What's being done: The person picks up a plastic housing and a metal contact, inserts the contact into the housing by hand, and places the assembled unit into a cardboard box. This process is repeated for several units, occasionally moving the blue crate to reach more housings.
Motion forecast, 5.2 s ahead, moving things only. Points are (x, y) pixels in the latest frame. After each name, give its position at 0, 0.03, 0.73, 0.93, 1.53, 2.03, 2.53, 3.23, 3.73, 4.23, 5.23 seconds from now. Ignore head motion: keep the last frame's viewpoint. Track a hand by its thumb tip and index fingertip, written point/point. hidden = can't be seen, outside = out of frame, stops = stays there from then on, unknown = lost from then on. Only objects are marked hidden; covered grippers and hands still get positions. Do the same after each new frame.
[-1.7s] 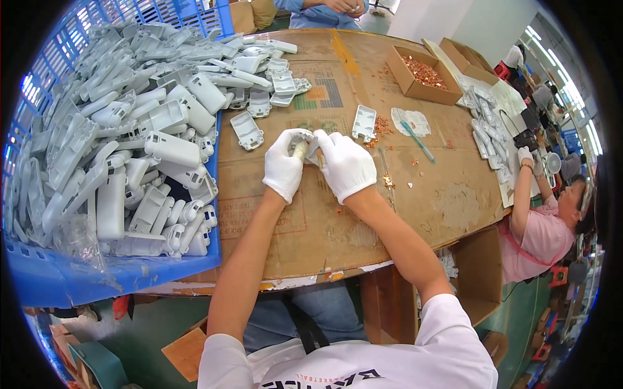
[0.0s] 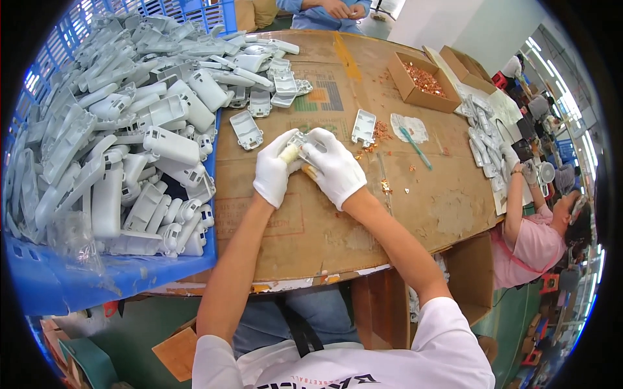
white plastic housing: (299, 147) (300, 146) (301, 144) (300, 144) (300, 146) (299, 145) (297, 144) (297, 148) (312, 135) (308, 135) (315, 137)
left hand: (292, 143)/(299, 130) (293, 143)/(299, 130) (292, 141)/(297, 127) (295, 142)/(297, 128) (297, 148)/(296, 132) (290, 145)/(291, 130) (289, 144)/(290, 131) (288, 144)/(293, 133) (313, 151)/(304, 118) (314, 152)/(313, 123) (309, 146)/(311, 124)
right hand: (307, 167)/(307, 150) (308, 166)/(307, 150) (310, 166)/(305, 145) (309, 167)/(303, 146) (306, 169)/(303, 151) (303, 170)/(302, 152) (301, 171)/(300, 151) (300, 172)/(301, 155) (311, 161)/(310, 144) (317, 161)/(316, 138) (313, 158)/(316, 136)

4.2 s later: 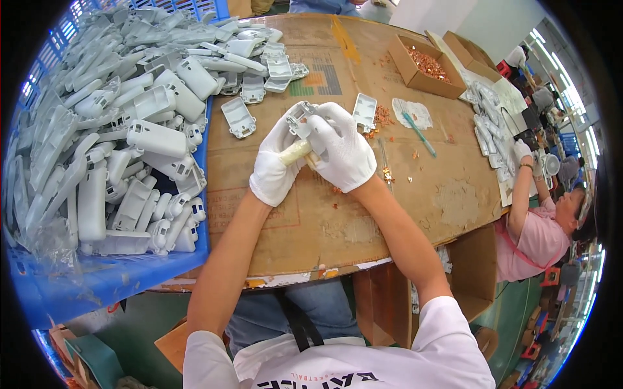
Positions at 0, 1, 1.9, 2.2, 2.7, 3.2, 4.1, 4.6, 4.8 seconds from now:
white plastic housing: (302, 122) (312, 123) (315, 128) (315, 124) (312, 127) (309, 125) (441, 115) (488, 154) (488, 154)
white plastic housing: (238, 118) (238, 118) (238, 118) (238, 118) (238, 118) (238, 118) (244, 110) (296, 141) (299, 146)
left hand: (310, 140)/(309, 108) (305, 133)/(308, 109) (318, 133)/(323, 112) (320, 129)/(326, 111) (315, 132)/(323, 118) (313, 135)/(319, 119) (264, 130)/(257, 105) (292, 140)/(288, 120) (294, 141)/(299, 122)
right hand: (314, 149)/(312, 124) (310, 145)/(312, 122) (323, 140)/(316, 122) (325, 138)/(321, 122) (320, 142)/(317, 126) (318, 146)/(312, 123) (426, 125)/(423, 113) (420, 152)/(418, 144) (409, 152)/(409, 148)

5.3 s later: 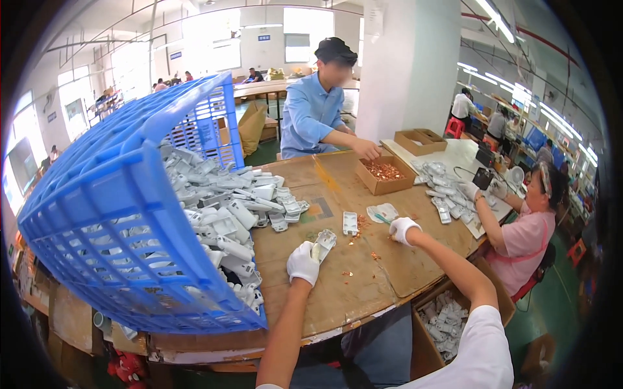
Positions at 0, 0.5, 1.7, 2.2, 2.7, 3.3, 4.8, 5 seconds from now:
white plastic housing: (324, 244) (315, 246) (315, 245) (319, 247) (325, 248) (324, 247) (315, 250) (311, 249)
left hand: (317, 249)/(313, 250) (315, 246)/(305, 229) (318, 251)/(311, 242) (319, 252)/(314, 241) (326, 249)/(320, 247) (324, 246)/(316, 246) (307, 245)/(302, 241) (304, 245)/(300, 240)
right hand: (394, 238)/(390, 234) (395, 232)/(395, 228) (317, 245)/(317, 239) (316, 242)/(315, 235) (322, 241)/(317, 241) (323, 237)/(322, 240) (316, 247)/(310, 237) (315, 250)/(307, 237)

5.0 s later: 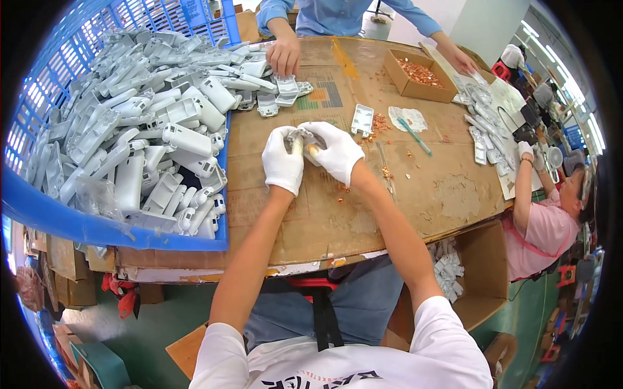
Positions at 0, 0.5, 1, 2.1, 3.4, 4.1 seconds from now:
white plastic housing: (305, 146) (301, 142) (287, 143) (286, 144) (297, 140) (454, 118)
left hand: (299, 138)/(294, 132) (298, 137)/(294, 132) (299, 135)/(299, 125) (293, 131)/(305, 125) (288, 132)/(301, 123) (302, 132)/(315, 124)
right hand: (311, 147)/(303, 128) (311, 149)/(302, 128) (318, 143)/(310, 128) (304, 152)/(305, 139) (301, 152)/(307, 138) (447, 122)/(453, 114)

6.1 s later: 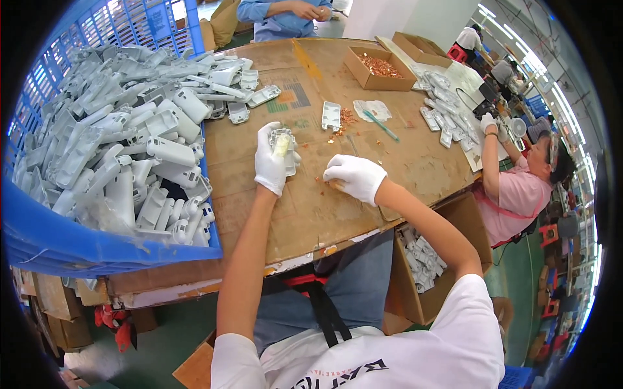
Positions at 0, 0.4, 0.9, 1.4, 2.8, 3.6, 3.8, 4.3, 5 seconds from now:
white plastic housing: (284, 152) (295, 154) (288, 164) (285, 205) (287, 229) (287, 225) (285, 227) (302, 287) (333, 328)
left hand: (285, 137)/(280, 126) (301, 149)/(288, 124) (293, 163)/(279, 140) (287, 207)/(273, 181) (287, 228)/(271, 201) (293, 225)/(280, 210) (292, 226)/(276, 210) (307, 289)/(299, 270) (328, 328)/(325, 323)
right hand: (335, 182)/(331, 178) (332, 178)/(327, 172) (322, 179)/(325, 173) (323, 168)/(320, 166) (324, 166)/(321, 162) (295, 222)/(289, 213) (293, 220)/(289, 211) (310, 277)/(304, 264) (339, 328)/(334, 322)

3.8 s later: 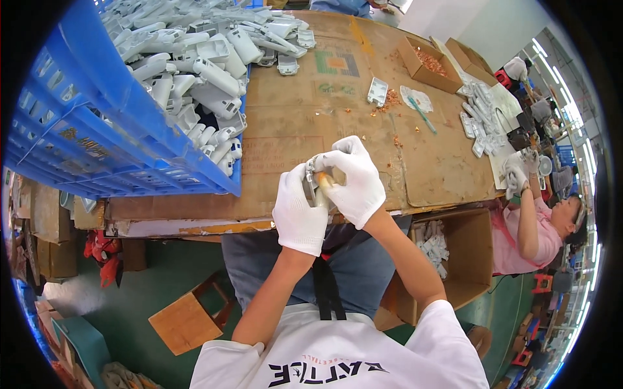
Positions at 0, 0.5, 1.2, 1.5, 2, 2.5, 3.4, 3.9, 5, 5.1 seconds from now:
white plastic housing: (314, 182) (317, 248) (329, 309) (330, 309) (331, 306) (334, 303) (334, 307) (330, 302) stops
left hand: (319, 185)/(308, 165) (318, 254)/(316, 231) (324, 305)/(322, 299) (326, 305)/(324, 299) (327, 301)/(327, 295) (329, 300)/(331, 291) (329, 301)/(328, 296) (327, 298)/(325, 294) (323, 297)/(330, 292) (322, 297)/(329, 292)
right hand: (323, 179)/(322, 168) (325, 242)/(322, 227) (334, 307)/(331, 299) (337, 307)/(333, 298) (338, 303)/(334, 295) (342, 300)/(338, 289) (338, 310)/(338, 297) (334, 320)/(334, 299) (332, 316)/(333, 297) (332, 316)/(333, 296)

